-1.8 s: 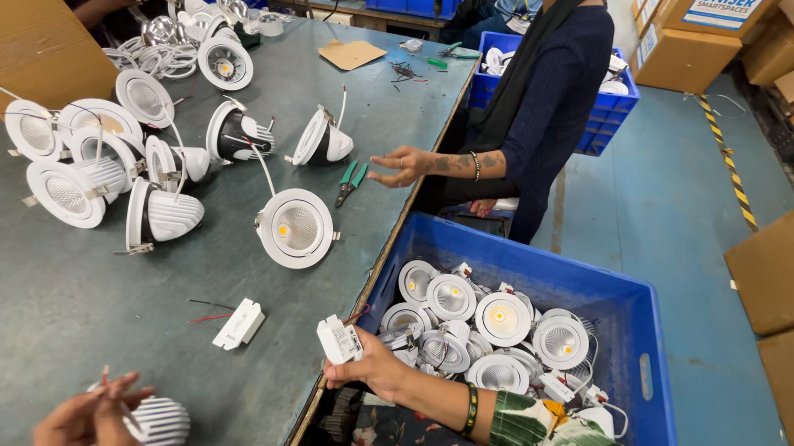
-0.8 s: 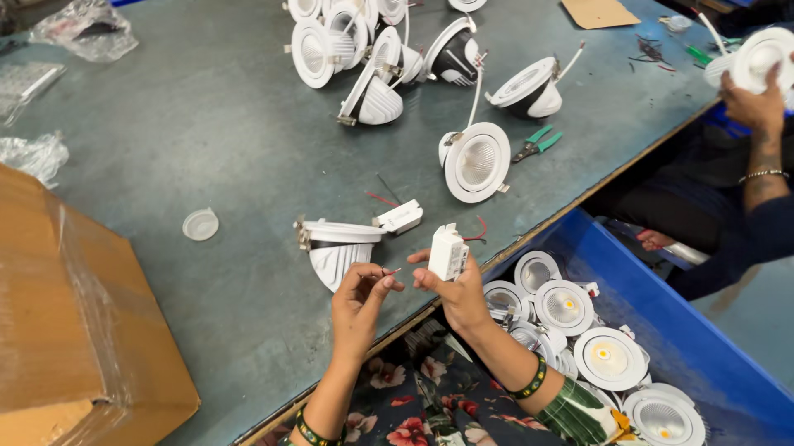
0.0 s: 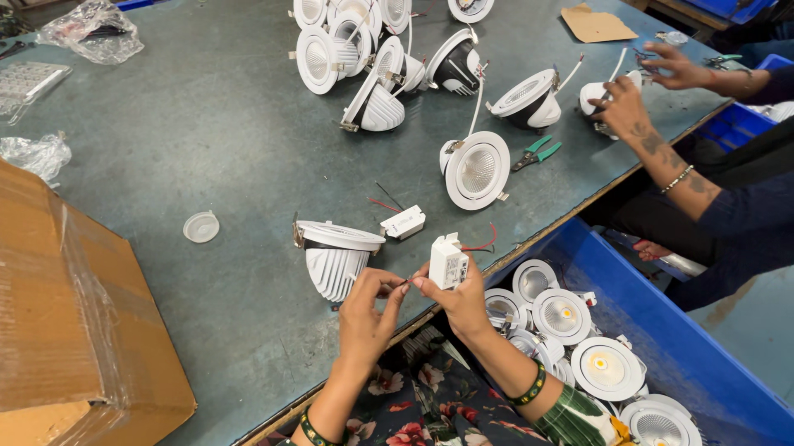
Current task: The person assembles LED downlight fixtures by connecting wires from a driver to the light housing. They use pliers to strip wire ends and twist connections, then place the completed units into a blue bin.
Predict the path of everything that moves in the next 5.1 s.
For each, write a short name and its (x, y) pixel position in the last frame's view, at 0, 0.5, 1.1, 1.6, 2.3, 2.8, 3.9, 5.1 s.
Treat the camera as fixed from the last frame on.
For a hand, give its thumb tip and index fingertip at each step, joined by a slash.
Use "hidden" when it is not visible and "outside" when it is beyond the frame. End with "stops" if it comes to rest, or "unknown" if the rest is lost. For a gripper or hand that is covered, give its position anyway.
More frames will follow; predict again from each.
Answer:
white LED driver with red and black wires: (448, 263) (454, 272) (465, 258) (450, 262) (448, 265) (443, 268) (440, 268) (435, 264)
left hand: (405, 287)/(397, 284) (412, 295)/(406, 293) (407, 293)/(402, 288) (411, 294)/(405, 291) (414, 298)/(407, 293) (416, 299)/(408, 295) (414, 299)/(407, 293) (418, 296)/(413, 283)
right hand: (420, 281)/(434, 256) (427, 289)/(442, 268) (464, 276)/(456, 253) (445, 283)/(442, 259) (443, 292)/(444, 257) (436, 293)/(444, 255) (432, 295)/(441, 258) (435, 287)/(430, 264)

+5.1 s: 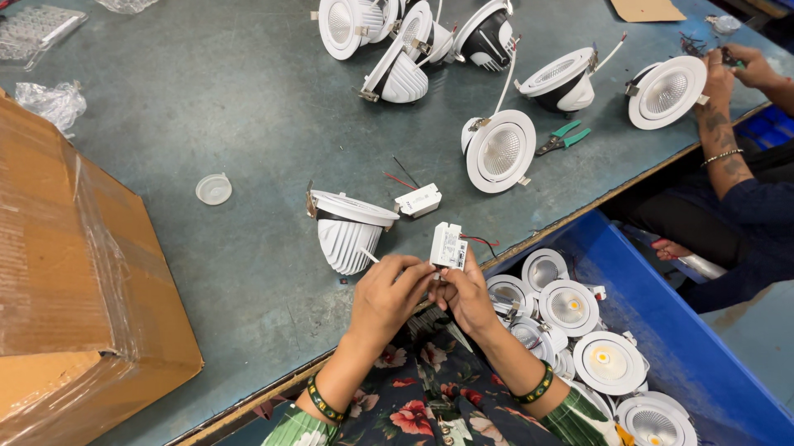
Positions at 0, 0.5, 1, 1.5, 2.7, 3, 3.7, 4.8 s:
left hand: (431, 279)/(426, 265) (425, 263)/(420, 250) (428, 267)/(427, 257) (428, 270)/(427, 260) (423, 264)/(425, 263) (427, 263)/(426, 261) (430, 267)/(425, 262) (329, 230)/(321, 220)
right hand: (445, 271)/(442, 246) (446, 265)/(446, 248) (447, 267)/(454, 252) (446, 268)/(451, 252) (442, 271)/(459, 243) (444, 267)/(462, 241) (442, 265)/(459, 237) (453, 248)/(455, 232)

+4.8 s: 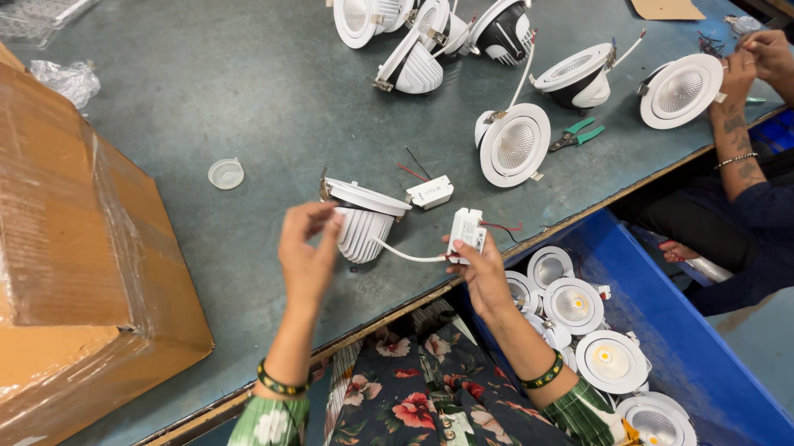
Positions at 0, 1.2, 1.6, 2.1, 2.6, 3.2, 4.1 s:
white LED driver with red and black wires: (466, 234) (436, 258) (429, 247) (422, 253) (431, 268) (428, 267) (597, 349)
white round LED downlight with ribbed housing: (363, 217) (335, 235) (354, 269) (348, 274) (369, 296) (366, 297) (529, 341)
left hand: (338, 219)/(330, 209) (298, 238)/(295, 221) (323, 267)/(317, 243) (317, 269)/(312, 246) (356, 295)/(345, 266) (352, 293)/(343, 270) (434, 330)/(437, 276)
right hand: (460, 242)/(462, 227) (421, 256)/(427, 248) (416, 250)/(419, 240) (407, 256)/(406, 243) (411, 287)/(417, 264) (401, 289)/(412, 258) (557, 350)/(581, 338)

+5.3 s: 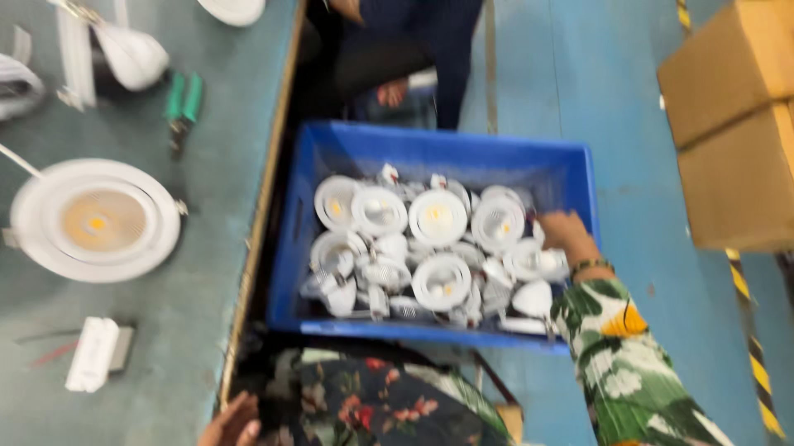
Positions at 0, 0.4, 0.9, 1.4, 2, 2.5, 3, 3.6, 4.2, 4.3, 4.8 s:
white round LED downlight with ribbed housing: (535, 261) (446, 349) stops
white round LED downlight with ribbed housing: (96, 221) (96, 221) (96, 221) (96, 221) (113, 236) (100, 241) (80, 235) outside outside outside outside
left hand: (254, 403)/(244, 378) (267, 374)/(259, 355) (273, 385)/(262, 362) outside outside/(200, 442) outside outside outside outside outside outside
right hand: (542, 250)/(529, 215) (528, 254)/(540, 210) (487, 206)/(501, 170) (189, 294)/(175, 249) (80, 162)/(111, 165) (92, 176)/(89, 184) (121, 177)/(115, 168) (20, 271)/outside outside outside outside

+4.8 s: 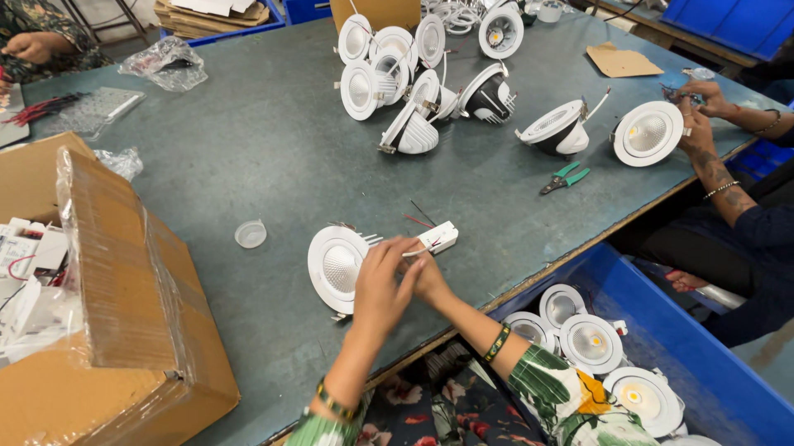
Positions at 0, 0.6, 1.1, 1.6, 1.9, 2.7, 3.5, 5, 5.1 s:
white round LED downlight with ribbed housing: (344, 269) (364, 272) stops
red-handled pliers: outside outside outside outside outside outside (399, 198) (598, 193) (598, 193)
left hand: (418, 268)/(411, 248) (431, 277)/(428, 267) (436, 302)/(430, 296) (446, 308)/(442, 308) (444, 312)/(440, 312) (437, 334)/(432, 330) stops
right hand: (393, 259)/(388, 250) (445, 280)/(437, 266) (444, 296)/(439, 291) (461, 307)/(460, 305) (503, 287)/(500, 285) (443, 255)/(437, 222) (389, 217)/(388, 204) (472, 236)/(463, 214) (451, 267)/(435, 235)

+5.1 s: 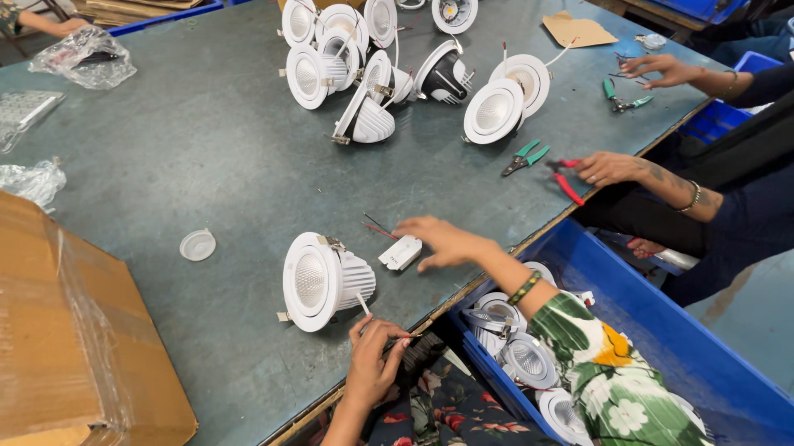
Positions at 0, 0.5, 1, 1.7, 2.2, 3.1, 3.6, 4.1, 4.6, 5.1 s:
white LED driver with red and black wires: (401, 253) (434, 247) (455, 257) (444, 243) (462, 229) (456, 235) (444, 242) (437, 262) stops
left hand: (405, 341)/(403, 338) (406, 344)/(403, 338) (407, 345)/(405, 340) (407, 338)/(405, 333) (406, 338)/(404, 334) (404, 335)/(402, 333) (395, 325)/(393, 320) (392, 297)/(389, 294) (403, 299)/(400, 296) (418, 302)/(414, 294)
right hand: (419, 263)/(401, 232) (445, 226)/(438, 250) (427, 211)/(441, 208) (436, 253)/(457, 236) (466, 223)/(458, 225) (468, 231)/(448, 232) (452, 257)/(439, 229) (426, 291)/(431, 252) (442, 288)/(436, 249) (449, 291)/(443, 251)

